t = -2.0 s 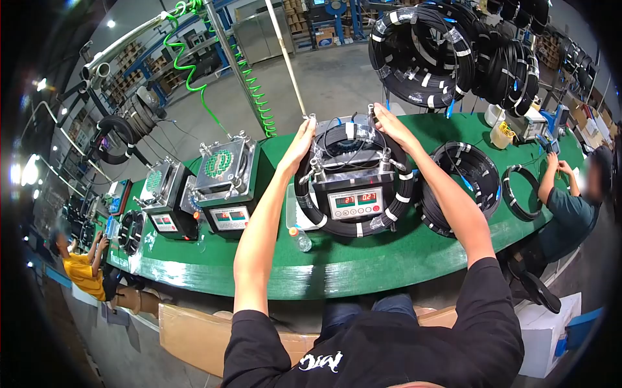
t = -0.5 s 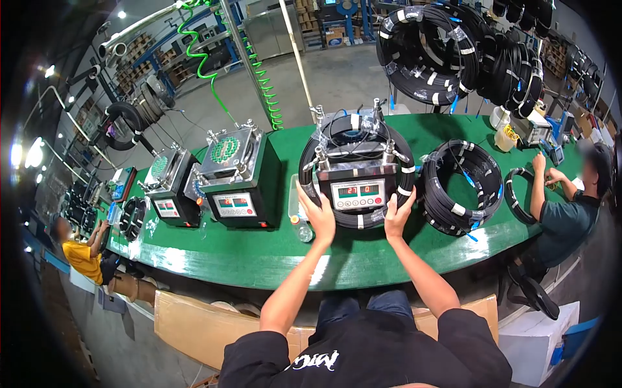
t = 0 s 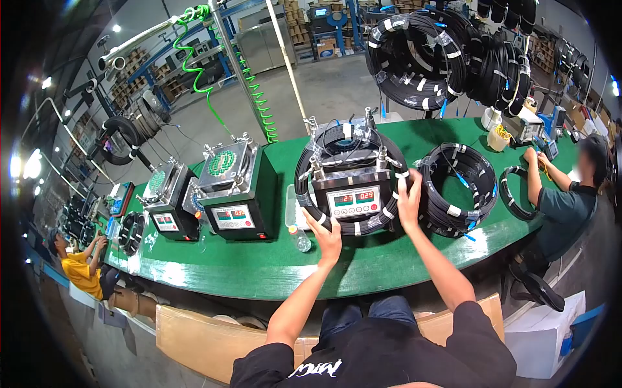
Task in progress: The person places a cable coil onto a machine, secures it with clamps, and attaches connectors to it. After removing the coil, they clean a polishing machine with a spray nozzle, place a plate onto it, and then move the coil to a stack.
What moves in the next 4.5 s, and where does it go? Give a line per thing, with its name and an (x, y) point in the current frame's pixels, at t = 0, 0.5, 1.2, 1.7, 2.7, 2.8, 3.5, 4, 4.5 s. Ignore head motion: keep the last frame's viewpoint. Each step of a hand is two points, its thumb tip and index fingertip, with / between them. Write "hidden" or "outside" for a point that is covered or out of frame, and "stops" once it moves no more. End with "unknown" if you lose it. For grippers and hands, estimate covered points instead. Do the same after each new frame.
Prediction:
left hand: (335, 219)/(303, 208) (307, 200)/(292, 192) (311, 147)/(312, 140) (310, 148)/(312, 140) (325, 219)/(323, 214) (326, 220)/(324, 215) (328, 220)/(324, 214) (329, 219)/(325, 214) (298, 203)/(284, 192)
right hand: (401, 178)/(409, 172) (391, 144)/(389, 137) (395, 181)/(408, 161) (382, 212)/(407, 197) (366, 108)/(374, 115) (370, 113)/(375, 117) (365, 108)/(366, 104) (349, 112)/(341, 109) (393, 145)/(387, 136)

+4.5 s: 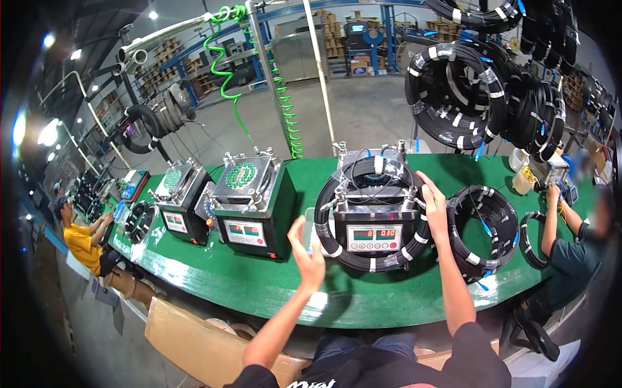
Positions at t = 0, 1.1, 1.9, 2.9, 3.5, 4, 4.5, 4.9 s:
left hand: (317, 235)/(303, 221) (331, 141)/(338, 140) (338, 134)/(355, 144) (331, 209)/(332, 203) (331, 208)/(324, 198) (338, 206)/(334, 202) (335, 193)/(327, 182) (332, 202)/(322, 188)
right hand: (424, 186)/(419, 175) (423, 195)/(423, 175) (423, 194)/(425, 176) (423, 195)/(425, 178) (423, 194)/(425, 178) (423, 194)/(428, 181) (419, 203)/(426, 205) (416, 213)/(424, 197)

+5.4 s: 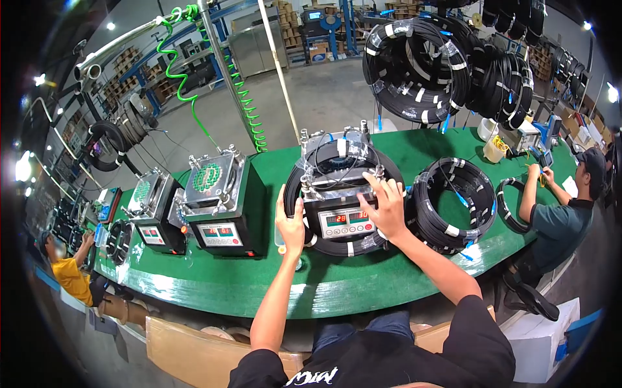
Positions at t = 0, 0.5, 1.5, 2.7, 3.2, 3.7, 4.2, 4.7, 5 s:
black cable coil with blue connectors: (343, 199) (344, 198) (344, 198) (343, 200) (344, 201) (345, 205) (359, 298) (357, 311) (357, 320)
left hand: (299, 199)/(285, 186) (299, 200)/(286, 187) (296, 197)/(287, 189) (313, 142)/(306, 137) (286, 203)/(279, 198) (274, 208)/(270, 204) (303, 294)/(297, 290) (296, 298)/(290, 296) (331, 281)/(326, 273)
right hand: (364, 195)/(368, 174) (348, 132)/(349, 125) (364, 131)/(370, 129) (393, 161)/(389, 146) (399, 197)/(406, 181) (414, 186)/(416, 170) (413, 278)/(414, 263) (410, 277)/(407, 268) (381, 270)/(375, 262)

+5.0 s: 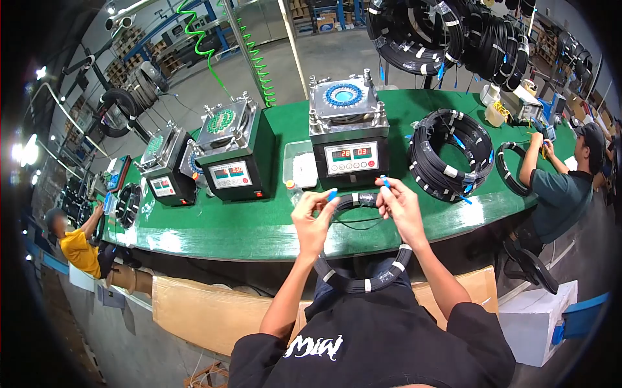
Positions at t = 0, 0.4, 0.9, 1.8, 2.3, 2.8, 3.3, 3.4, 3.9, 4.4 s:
left hand: (335, 201)/(331, 193) (371, 196)/(365, 181) (325, 177)/(322, 173) (304, 165)/(306, 164) (303, 161)/(308, 158) (359, 178)/(358, 175) (362, 187)/(363, 182) (361, 187)/(362, 182) (358, 192)/(362, 188) (305, 169)/(309, 164)
right hand: (382, 190)/(377, 184) (377, 193)/(367, 184) (383, 195)/(375, 196) (386, 190)/(378, 193) (385, 192)/(377, 194) (376, 195)/(373, 195) (374, 198)/(371, 197) stops

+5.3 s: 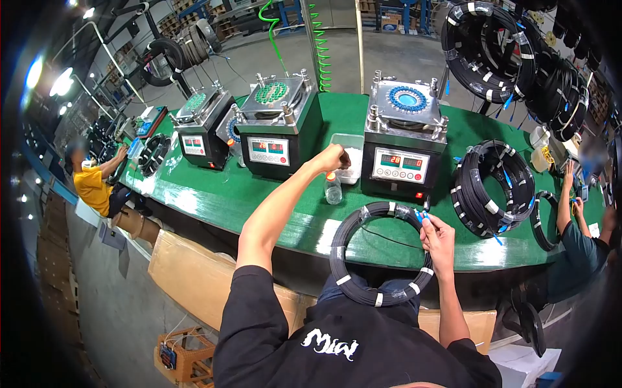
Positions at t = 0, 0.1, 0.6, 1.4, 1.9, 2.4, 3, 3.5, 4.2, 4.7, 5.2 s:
black cable coil with blue connectors: (382, 253) (382, 253) (384, 254) (390, 257) (390, 259) (389, 259) (384, 254) (384, 254) (392, 255) (497, 220) (508, 178)
left hand: (343, 163)/(347, 163) (343, 166)/(348, 164) (347, 152)/(348, 147) (415, 209)/(415, 202) (416, 212)/(416, 206) (419, 219)/(420, 210) (359, 237)/(349, 212) (361, 242)/(350, 213) (353, 257)/(345, 228) (467, 204)/(463, 162) (488, 155)/(478, 136)
right hand: (424, 220)/(418, 216) (423, 221)/(417, 216) (422, 221)/(415, 216) (420, 222)/(413, 217) (419, 223)/(413, 219) (421, 225)/(416, 221) (380, 268)/(380, 259) (392, 265)/(395, 252) (441, 263)/(446, 255) (545, 242)/(545, 234) (543, 192)/(545, 191)

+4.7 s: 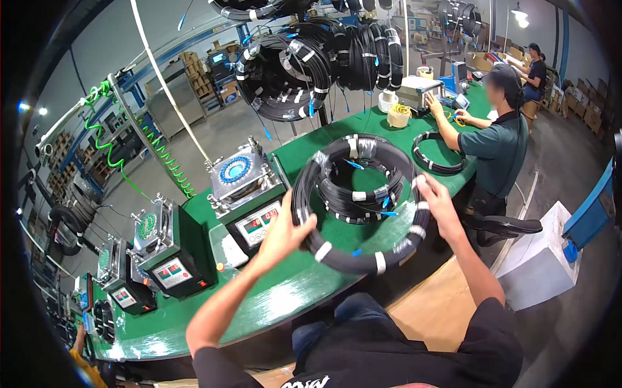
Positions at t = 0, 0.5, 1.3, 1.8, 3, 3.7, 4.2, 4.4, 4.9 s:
black cable coil with blue connectors: (362, 205) (361, 161) (360, 168) (360, 169) (360, 164) stops
left hand: (312, 219)/(289, 190) (324, 161)/(310, 153) (332, 152)/(315, 136) (331, 153)/(324, 135) (310, 154)/(312, 149) (305, 189)/(307, 179) (208, 282)/(219, 270) (184, 287)/(194, 280) (113, 288)/(121, 282)
right hand: (420, 182)/(420, 174) (400, 144)/(404, 141) (381, 145)/(387, 126) (381, 145)/(387, 125) (405, 141)/(400, 137) (404, 136)/(402, 129) (267, 137)/(260, 138) (211, 165)/(205, 167) (133, 239)/(128, 240)

